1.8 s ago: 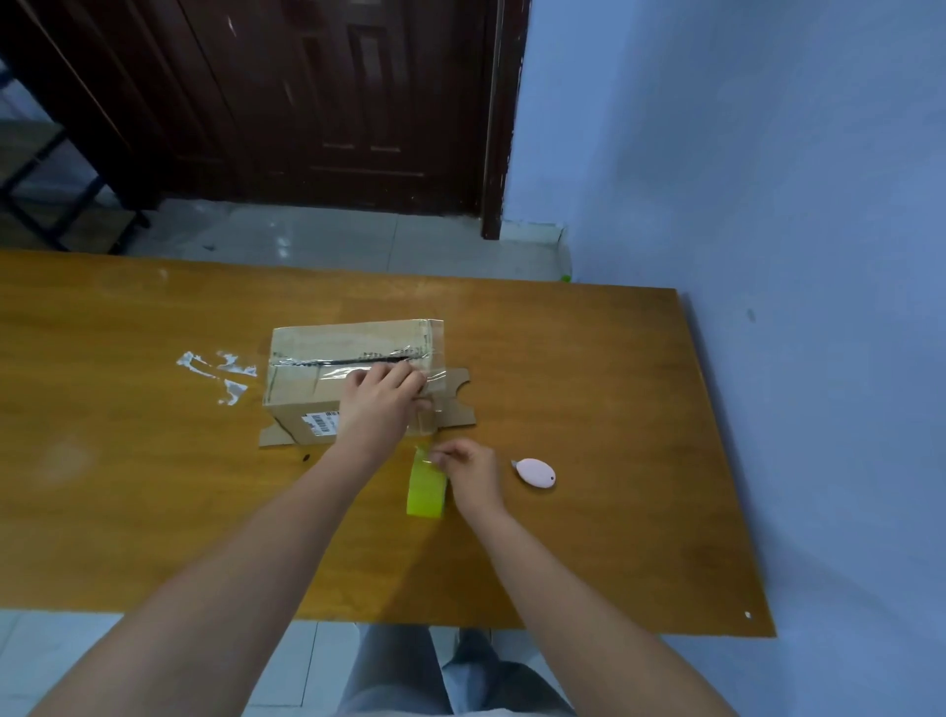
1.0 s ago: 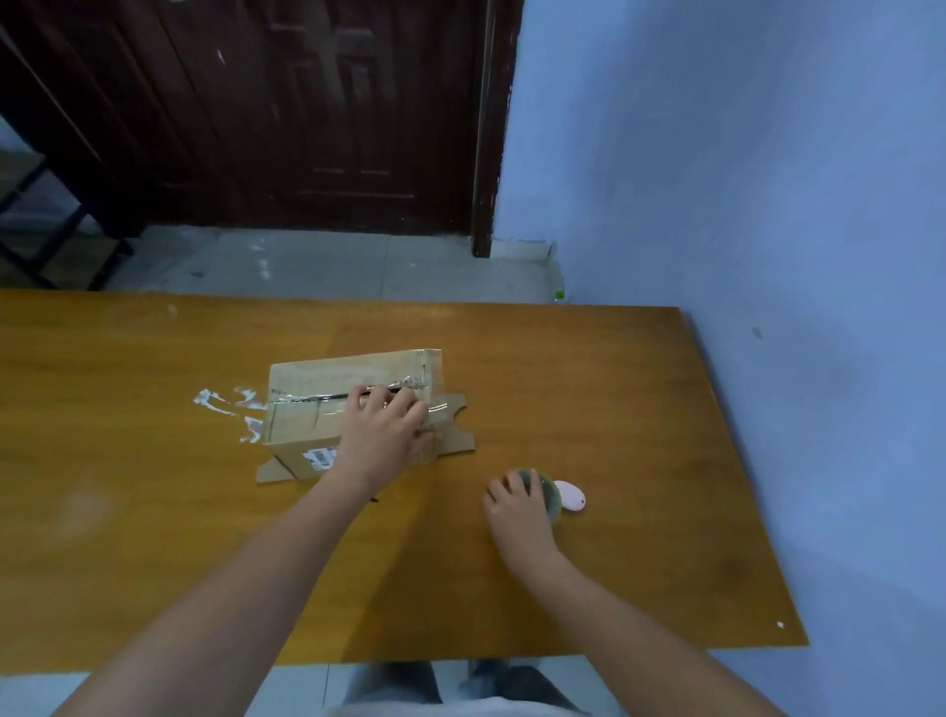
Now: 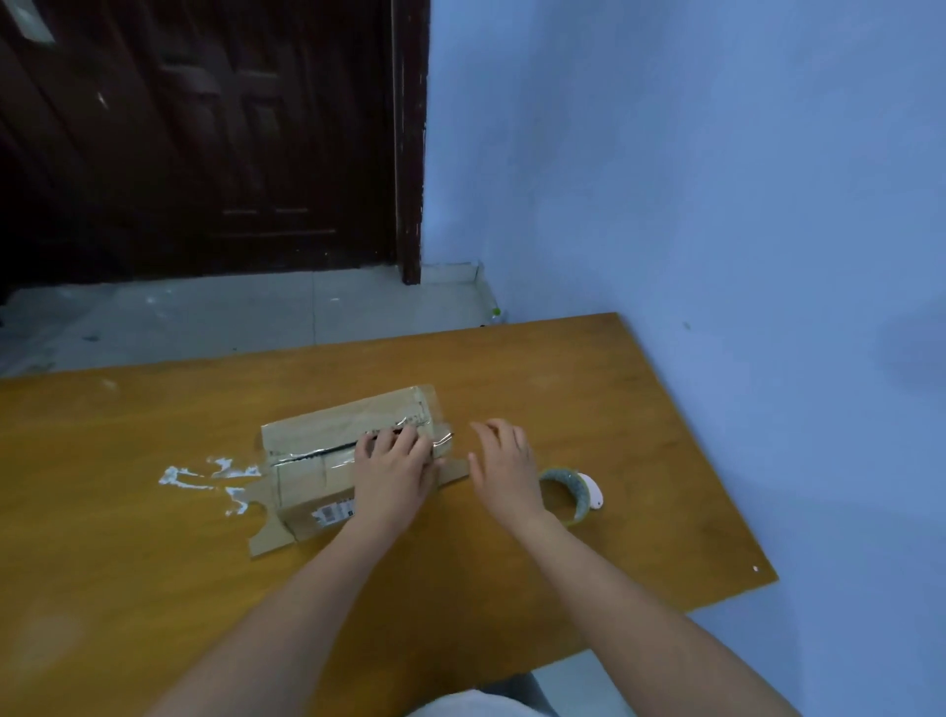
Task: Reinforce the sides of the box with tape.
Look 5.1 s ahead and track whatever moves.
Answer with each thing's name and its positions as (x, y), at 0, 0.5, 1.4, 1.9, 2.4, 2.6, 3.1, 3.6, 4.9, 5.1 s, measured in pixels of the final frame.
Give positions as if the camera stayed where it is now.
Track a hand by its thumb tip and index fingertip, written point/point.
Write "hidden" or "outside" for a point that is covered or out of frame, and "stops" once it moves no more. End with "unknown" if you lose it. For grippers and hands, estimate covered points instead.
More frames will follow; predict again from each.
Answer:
left hand: (436, 461)/(418, 457) (401, 433)/(370, 388) stops
right hand: (471, 452)/(472, 422) (423, 430)/(427, 414) (421, 414)/(419, 410) (442, 434)/(429, 432) (439, 407)/(430, 405) (432, 408)/(438, 388) (427, 398)/(417, 399) (431, 396)/(428, 401) (441, 473)/(443, 451) (443, 457)/(444, 449)

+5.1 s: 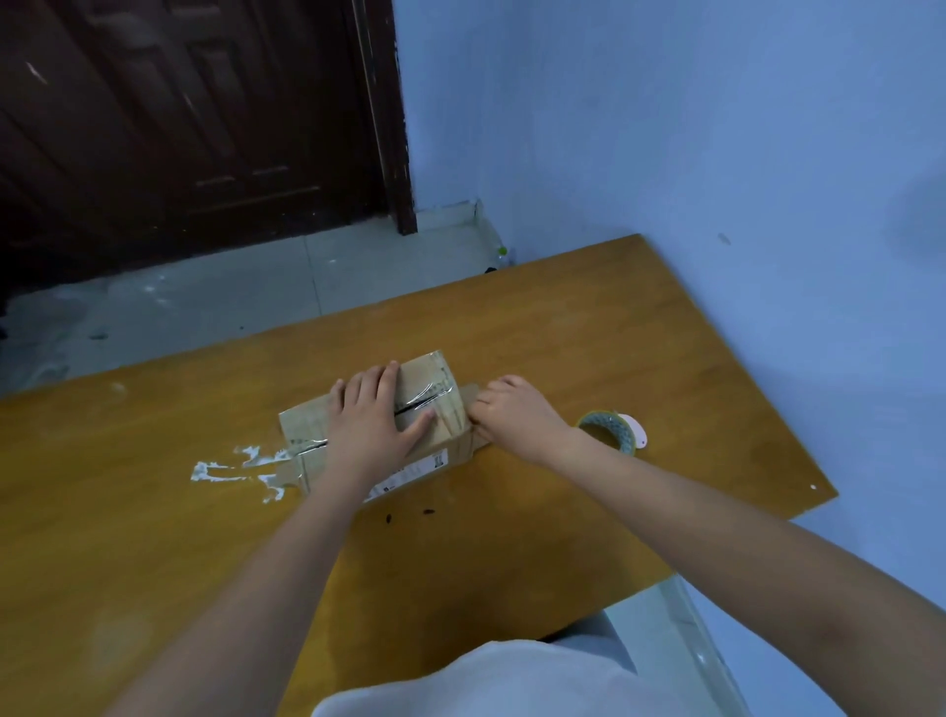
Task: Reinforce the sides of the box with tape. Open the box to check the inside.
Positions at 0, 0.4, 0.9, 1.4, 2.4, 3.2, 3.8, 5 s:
brown cardboard box: (377, 426) (376, 428) (377, 428) (375, 426) (379, 435) (374, 353) (389, 269) (439, 396)
left hand: (429, 405)/(390, 360) (429, 403)/(389, 358) (429, 404)/(390, 358) (429, 403)/(389, 356) (367, 376)/(324, 337) (251, 336)/(283, 337) (274, 317)/(261, 256) (285, 350)/(297, 340)
right hand: (477, 419)/(476, 410) (479, 420)/(475, 414) (477, 419)/(478, 412) (480, 412)/(478, 418) (477, 360)/(482, 368) (480, 267)/(416, 305) (479, 252)/(476, 213) (540, 284)/(520, 291)

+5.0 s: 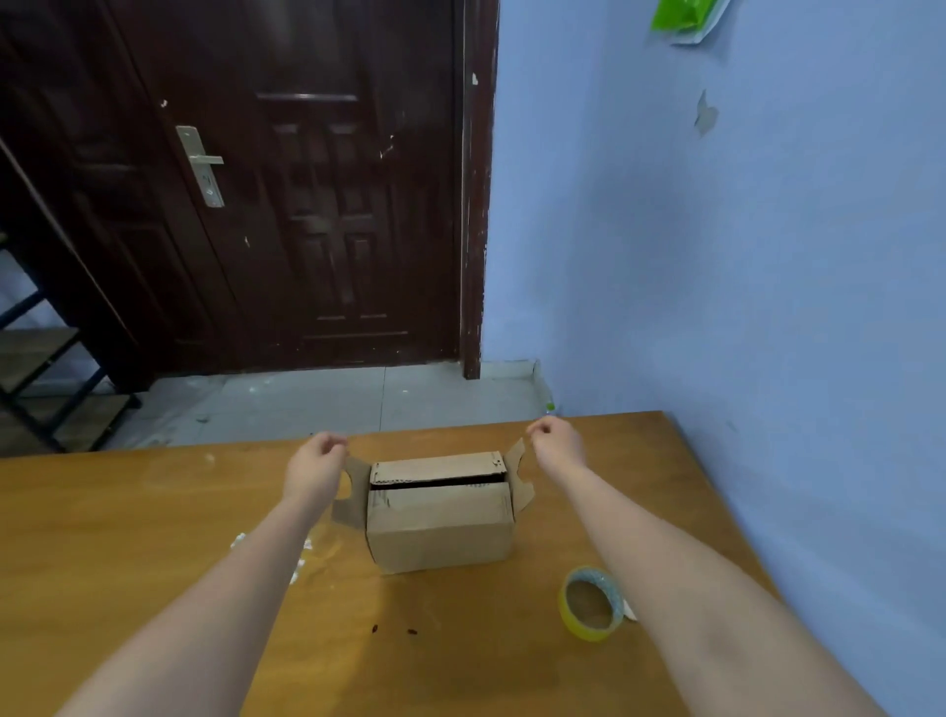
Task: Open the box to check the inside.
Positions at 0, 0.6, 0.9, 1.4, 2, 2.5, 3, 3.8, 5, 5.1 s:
left hand: (336, 448)/(346, 443) (399, 514)/(409, 488) (396, 509)/(416, 501) (444, 543)/(448, 531) (438, 565)/(444, 520) (428, 541)/(430, 537) (441, 521)/(438, 504) (411, 519)/(389, 498) (406, 511)/(382, 446) (402, 508)/(399, 469)
right hand: (540, 435)/(524, 437) (463, 481)/(455, 477) (469, 477)/(461, 485) (461, 489)/(441, 447) (447, 444)/(439, 419) (434, 479)/(443, 477) (444, 447)/(451, 432) (492, 478)/(490, 478) (485, 485)/(489, 490) (486, 499)/(487, 491)

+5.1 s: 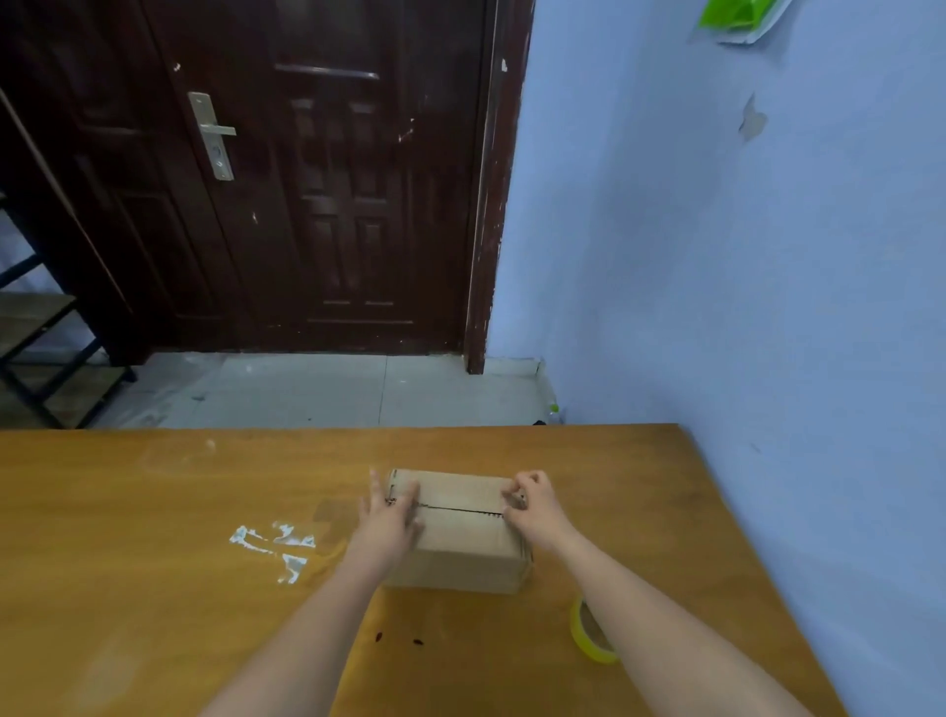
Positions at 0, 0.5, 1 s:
brown cardboard box: (455, 529) (484, 541) (501, 549)
left hand: (415, 513)/(413, 471) (447, 533)/(435, 514) (455, 544)/(445, 520)
right hand: (503, 509)/(504, 501) (539, 507)/(536, 477) (552, 520)/(550, 513)

